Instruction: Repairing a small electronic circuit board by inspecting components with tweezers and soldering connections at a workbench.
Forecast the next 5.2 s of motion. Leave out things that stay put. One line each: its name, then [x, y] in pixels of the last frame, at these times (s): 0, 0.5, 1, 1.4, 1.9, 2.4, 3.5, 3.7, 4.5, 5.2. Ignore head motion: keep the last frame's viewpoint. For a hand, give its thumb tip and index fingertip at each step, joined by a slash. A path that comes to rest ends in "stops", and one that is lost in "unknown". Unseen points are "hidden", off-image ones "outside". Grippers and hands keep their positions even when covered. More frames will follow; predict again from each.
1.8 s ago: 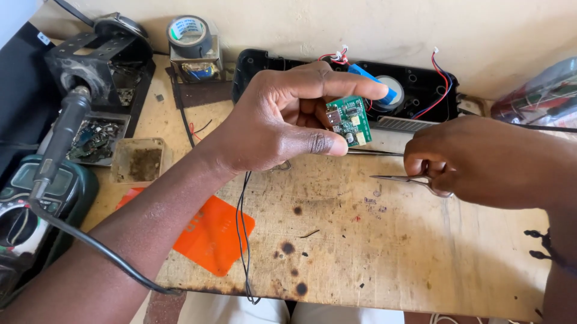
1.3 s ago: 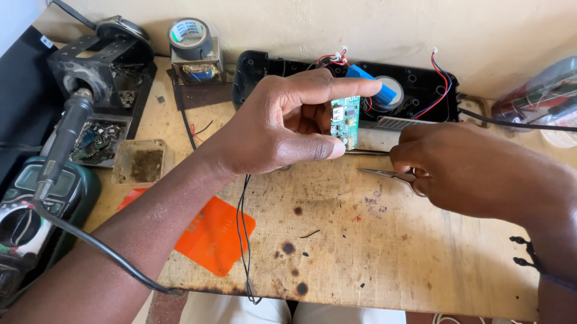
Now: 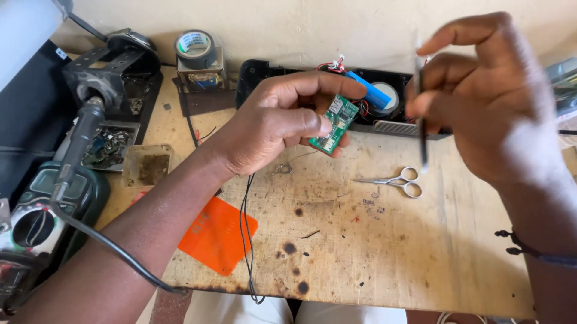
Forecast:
small green circuit board: [334, 123] [342, 130] [342, 136] [336, 144] [332, 144] [333, 144] [334, 142] [334, 142] [343, 120] [346, 122]
long metal tweezers: [421, 103] [432, 65] [447, 100] [424, 135] [417, 142] [410, 151] [414, 147] [411, 153] [409, 145] [414, 147]
left hand: [330, 122]/[364, 97] [334, 129]/[366, 109] [332, 127]/[367, 110] [328, 133]/[363, 119] [332, 133]/[362, 117] [331, 134]/[362, 117] [331, 132]/[363, 115] [332, 132]/[363, 116] [332, 115]/[361, 85] [332, 115]/[367, 84]
right hand: [410, 106]/[437, 48] [440, 67]/[425, 62] [383, 126]/[398, 111] [363, 136]/[394, 129] [356, 144]/[384, 139] [354, 147]/[382, 150] [360, 148]/[386, 146] [356, 153]/[380, 150] [336, 152]/[357, 91] [337, 158]/[367, 95]

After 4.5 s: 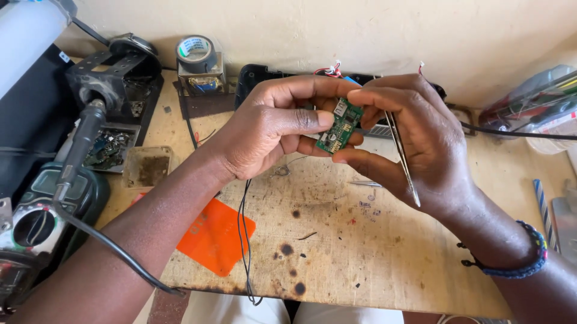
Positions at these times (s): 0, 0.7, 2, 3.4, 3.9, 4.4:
long metal tweezers: [400, 148] [404, 152] [403, 152] [414, 146] [428, 137] [461, 101]
left hand: [330, 120]/[359, 92] [330, 121]/[364, 91] [329, 124]/[365, 92] [332, 127]/[360, 79] [335, 132]/[356, 74] [341, 135]/[363, 99]
right hand: [334, 156]/[354, 97] [335, 162]/[363, 101] [335, 162]/[363, 104] [357, 145]/[360, 104] [388, 110]/[372, 90] [384, 122]/[395, 106]

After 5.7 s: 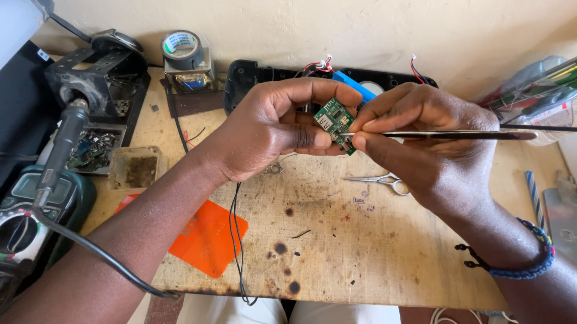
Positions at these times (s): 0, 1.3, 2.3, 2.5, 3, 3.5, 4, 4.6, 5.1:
long metal tweezers: [437, 135] [438, 136] [435, 142] [434, 146] [446, 133] [447, 135] [444, 138] [439, 144] [452, 138]
right hand: [354, 133]/[375, 136] [353, 140]/[376, 136] [354, 142]/[373, 140] [352, 138]/[369, 141] [364, 139]/[384, 126] [356, 138]/[379, 138] [352, 141]/[372, 139] [355, 138]/[364, 142] [363, 137]/[381, 133]

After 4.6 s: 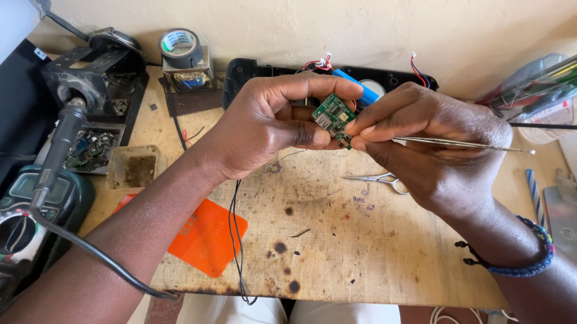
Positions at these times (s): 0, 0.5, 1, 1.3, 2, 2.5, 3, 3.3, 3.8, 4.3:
long metal tweezers: [440, 142] [452, 137] [460, 104] [443, 94] [440, 113] [443, 107] [452, 131] [444, 135] stops
left hand: [332, 138]/[357, 95] [333, 137]/[356, 94] [334, 137]/[352, 96] [336, 142]/[354, 103] [338, 147]/[354, 107] [339, 147]/[353, 105] [336, 140]/[341, 100] stops
right hand: [355, 136]/[364, 141] [363, 136]/[381, 132] [375, 122]/[395, 109] [363, 125]/[371, 115] [362, 135]/[365, 126] [364, 130]/[370, 121] [367, 128]/[378, 123] [361, 126]/[372, 123] stops

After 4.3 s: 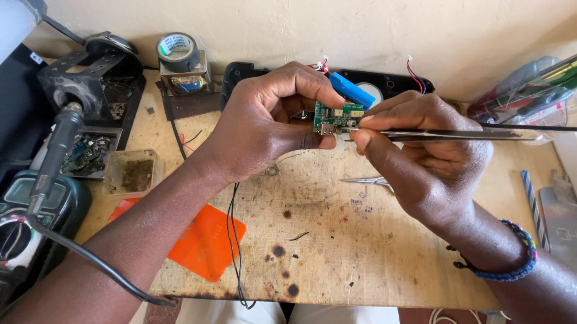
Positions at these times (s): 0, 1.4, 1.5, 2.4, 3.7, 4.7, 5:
small green circuit board: [338, 119] [338, 119] [338, 119] [338, 116] [340, 111] [332, 99] [330, 95]
long metal tweezers: [440, 135] [444, 129] [444, 128] [455, 108] [429, 120] [452, 109] [447, 105]
left hand: [337, 145]/[337, 105] [334, 146]/[335, 106] [335, 145]/[337, 106] [335, 142]/[335, 102] [337, 132]/[313, 123] [326, 115]/[334, 85] [327, 115]/[330, 85]
right hand: [358, 128]/[369, 127] [362, 129]/[374, 127] [361, 129]/[372, 127] [377, 118]/[384, 113] [365, 101]/[357, 96] [404, 84]/[377, 77] [408, 85]/[402, 78]

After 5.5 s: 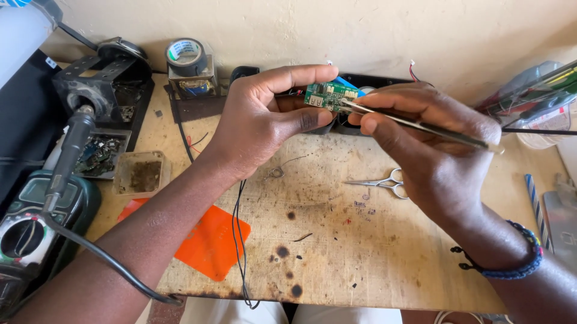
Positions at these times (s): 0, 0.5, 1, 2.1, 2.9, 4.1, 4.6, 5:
long metal tweezers: [419, 126] [403, 148] [402, 148] [407, 146] [413, 131] [419, 119] [416, 128] [417, 127]
right hand: [363, 115]/[366, 97] [354, 123]/[356, 113] [355, 124]/[354, 114] [357, 124]/[362, 116] [360, 121]/[365, 111] [369, 124]/[376, 112] [358, 125]/[370, 118] [359, 129]/[370, 118]

